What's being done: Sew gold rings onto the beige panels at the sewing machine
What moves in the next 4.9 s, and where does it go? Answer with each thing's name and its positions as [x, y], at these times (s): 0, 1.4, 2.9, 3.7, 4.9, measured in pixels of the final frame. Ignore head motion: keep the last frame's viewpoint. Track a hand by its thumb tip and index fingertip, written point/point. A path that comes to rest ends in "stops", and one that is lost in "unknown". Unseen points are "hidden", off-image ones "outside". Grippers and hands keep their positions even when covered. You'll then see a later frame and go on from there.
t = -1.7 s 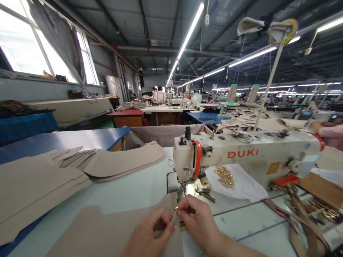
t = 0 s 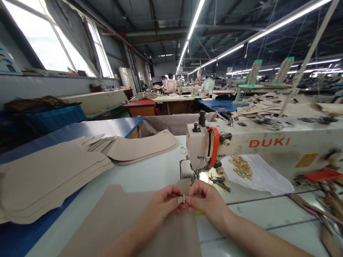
beige panel: [129, 223] [129, 223] [133, 228] [142, 236] [146, 223]
small beige fabric tab: [181, 200] [188, 200] [192, 195] [193, 193] hidden
left hand: [186, 198]/[184, 197] [187, 204]/[185, 203] [182, 203]/[186, 186] [190, 198]/[193, 203] [192, 197]/[194, 202]
right hand: [184, 198]/[190, 198] [189, 204]/[190, 206] [194, 200]/[195, 199] [194, 198]/[196, 200] [197, 229]/[197, 227]

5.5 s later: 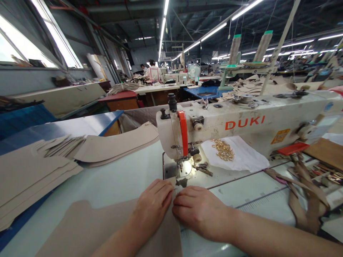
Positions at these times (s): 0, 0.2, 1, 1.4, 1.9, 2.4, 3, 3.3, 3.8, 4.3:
beige panel: [110, 230] [110, 230] [114, 228] [130, 200] [134, 194] [132, 201] [131, 200] [131, 195] [133, 193] [133, 196]
left hand: [173, 190]/[175, 194] [172, 191]/[175, 195] [175, 188]/[179, 187] [180, 172]/[184, 173] [179, 168]/[182, 169] [180, 168]/[182, 170] [176, 178]/[182, 173] [175, 177]/[181, 171] [176, 175]/[181, 169] [176, 174]/[180, 168]
right hand: [176, 218]/[176, 215] [175, 211]/[173, 206] [180, 202]/[180, 199] [185, 185]/[183, 182] [185, 180]/[183, 177] [185, 182]/[182, 178] [184, 189]/[184, 188] [184, 189]/[184, 187] stops

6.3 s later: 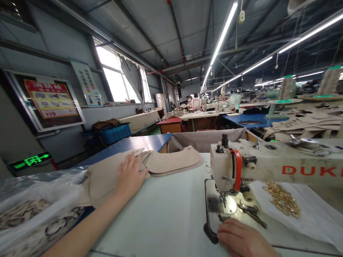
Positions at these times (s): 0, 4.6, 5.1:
beige panel: [110, 178] [177, 244] [177, 244]
gold ring: hidden [237, 241] [231, 232]
right hand: [226, 242]/[217, 245] [235, 253]/[241, 247] [234, 236]/[230, 227]

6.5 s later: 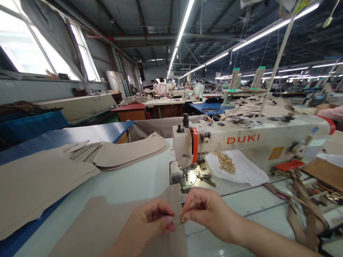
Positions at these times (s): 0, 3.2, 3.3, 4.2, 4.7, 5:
beige panel: [118, 226] [118, 226] [118, 226] [118, 226] [118, 226] [125, 228]
gold ring: [182, 218] hidden hidden [178, 195] [178, 198] [184, 195]
small beige fabric tab: [173, 218] hidden hidden [180, 194] [181, 197] [189, 194]

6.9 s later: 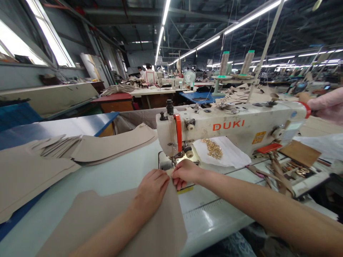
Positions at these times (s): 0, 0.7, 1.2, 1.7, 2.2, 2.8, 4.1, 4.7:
beige panel: [121, 220] [123, 216] [122, 212] [122, 204] [123, 204] [124, 205] [131, 191] [134, 185]
left hand: [168, 179]/[170, 183] [169, 178]/[172, 182] [170, 178]/[172, 182] [171, 177]/[173, 181] [172, 177]/[175, 179] [173, 177]/[174, 180] [174, 169]/[177, 171] [174, 166]/[177, 168]
right hand: [169, 179]/[172, 180] [182, 185]/[182, 190] [176, 201]/[180, 198] [175, 201]/[179, 202] [176, 202]/[180, 202] [176, 202]/[179, 202] [178, 182]/[178, 180] [177, 178]/[178, 177]

